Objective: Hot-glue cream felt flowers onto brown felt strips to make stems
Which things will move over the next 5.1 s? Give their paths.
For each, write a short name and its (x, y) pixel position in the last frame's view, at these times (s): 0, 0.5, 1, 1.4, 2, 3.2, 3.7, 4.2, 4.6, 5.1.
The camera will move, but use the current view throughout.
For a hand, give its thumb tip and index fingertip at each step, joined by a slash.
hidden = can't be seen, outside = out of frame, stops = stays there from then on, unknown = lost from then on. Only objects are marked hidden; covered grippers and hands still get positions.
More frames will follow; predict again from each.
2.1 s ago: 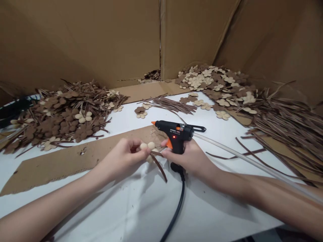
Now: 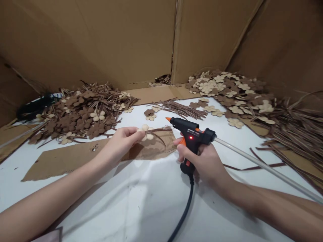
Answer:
black and orange hot glue gun: (192, 134) (192, 143) (186, 144) (184, 145) (185, 147) (198, 132) (195, 132) (194, 132) (200, 128) (203, 126)
cream felt flower with brown stem: (147, 132) (140, 128) (146, 132) (146, 131) (147, 133) (157, 155) (157, 151) (162, 151) stops
left hand: (147, 132)/(138, 143) (144, 130)/(140, 136) (148, 133)/(145, 141) (149, 132)/(145, 143) (148, 133)/(146, 143) (161, 152)/(154, 162) (160, 149)/(159, 161) (138, 134)/(135, 146) (147, 137)/(138, 151) (150, 141)/(140, 154)
right hand: (175, 143)/(175, 146) (180, 152)/(172, 156) (175, 152)/(172, 163) (173, 151)/(178, 171) (173, 155)/(170, 162) (176, 143)/(179, 139) (176, 142)/(179, 140) (176, 144)/(178, 142) (180, 136)/(182, 135) (184, 134)/(184, 134)

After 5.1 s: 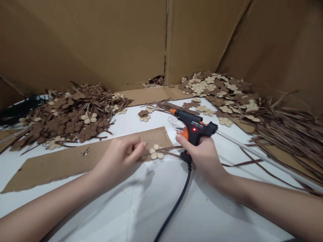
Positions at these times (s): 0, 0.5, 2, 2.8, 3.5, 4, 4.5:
black and orange hot glue gun: (195, 126) (196, 124) (193, 128) (185, 132) (186, 132) (187, 132) (183, 134)
cream felt flower with brown stem: (156, 152) (158, 150) (133, 138) (146, 151) (135, 139) (131, 132) hidden
left hand: (143, 143)/(133, 157) (153, 147)/(147, 151) (136, 137)/(135, 130) (151, 149)/(144, 147) (140, 138)/(133, 132) (128, 130)/(127, 125) (51, 88)/(46, 77)
right hand: (176, 134)/(177, 135) (178, 131)/(180, 133) (175, 137)/(177, 138) (169, 147)/(170, 142) (170, 145)/(172, 140) (170, 143)/(172, 140) (169, 144)/(176, 161)

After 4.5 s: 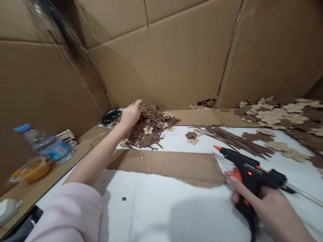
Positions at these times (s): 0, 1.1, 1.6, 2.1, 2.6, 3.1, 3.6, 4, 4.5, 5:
black and orange hot glue gun: (251, 171) (248, 174) (254, 176) (254, 177) (258, 176) (258, 175) (267, 177) (260, 182) (257, 183) (249, 187)
cream felt flower: hidden hidden hidden hidden hidden hidden (196, 152) (192, 158) (192, 159) (195, 167)
left hand: (138, 106)/(138, 100) (191, 126)/(189, 130) (188, 127)/(186, 130) (184, 124)/(180, 129) (186, 128)/(184, 132) (190, 132)/(193, 133) (195, 151)/(197, 146) (185, 153)/(189, 155) (189, 163)/(193, 154) (192, 169)/(196, 163)
right hand: (227, 176)/(235, 201) (228, 176)/(227, 179) (230, 180)/(230, 182) (232, 180)/(232, 183) (235, 175)/(234, 183) (235, 175)/(233, 185) (241, 174)/(236, 183) (237, 180)/(235, 191) (233, 179)/(230, 187) (227, 183)/(230, 202)

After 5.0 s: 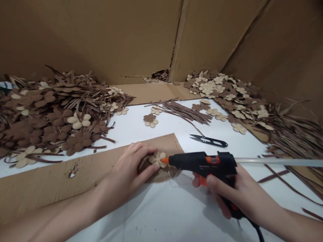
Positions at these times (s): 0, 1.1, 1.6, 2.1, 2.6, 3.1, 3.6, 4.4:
black and orange hot glue gun: (212, 165) (209, 166) (209, 166) (210, 166) (209, 165) (205, 163) (198, 159) (214, 143)
right hand: (196, 172)/(196, 184) (194, 170)/(199, 184) (193, 172)/(201, 191) (193, 172)/(204, 195) (194, 170)/(194, 179) (192, 167)/(190, 178) (185, 169)/(195, 184) (210, 141)/(194, 152)

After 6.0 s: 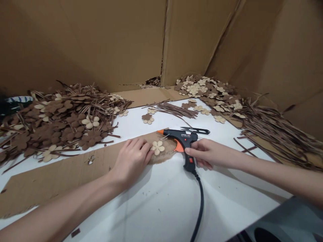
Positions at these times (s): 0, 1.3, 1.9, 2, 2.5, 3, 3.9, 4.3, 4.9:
brown felt strip: hidden hidden (171, 101) (171, 95) (152, 108) (143, 131) (145, 130) (154, 126) (152, 139)
left hand: (152, 149)/(150, 149) (150, 149)/(151, 148) (145, 150)/(145, 157) (145, 150)/(145, 157) (139, 142)/(140, 148) (132, 123)/(131, 142) (150, 144)/(149, 151) (145, 141)/(141, 149) (149, 150)/(151, 156)
right hand: (182, 150)/(198, 159) (178, 111)/(178, 108) (182, 105)/(182, 105) (186, 100)/(184, 101) (184, 120)/(185, 121) (169, 145)/(172, 147) (160, 133)/(162, 137) (167, 117)/(173, 113) (174, 130)/(168, 121)

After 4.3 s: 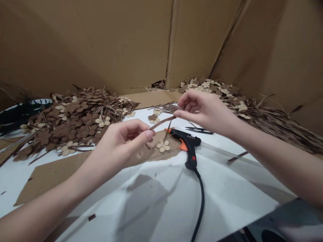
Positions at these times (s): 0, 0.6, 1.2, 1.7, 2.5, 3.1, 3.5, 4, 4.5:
brown felt strip: (163, 122) (161, 132) (166, 155) (163, 160) (166, 153) (162, 159) (162, 157) (159, 148) (160, 150)
left hand: (155, 134)/(151, 143) (159, 142)/(159, 148) (165, 151)/(160, 151) (167, 151)/(157, 154) (163, 144)/(158, 145) (163, 146)/(161, 150) (161, 144)/(161, 152) (160, 142)/(159, 150) (161, 144)/(161, 152)
right hand: (174, 115)/(179, 111) (180, 126)/(174, 118) (163, 153)/(162, 149) (163, 147)/(162, 154) (167, 139)/(167, 153) (161, 153)/(162, 158) (162, 153)/(165, 159) (161, 153)/(158, 152) (161, 148)/(162, 153)

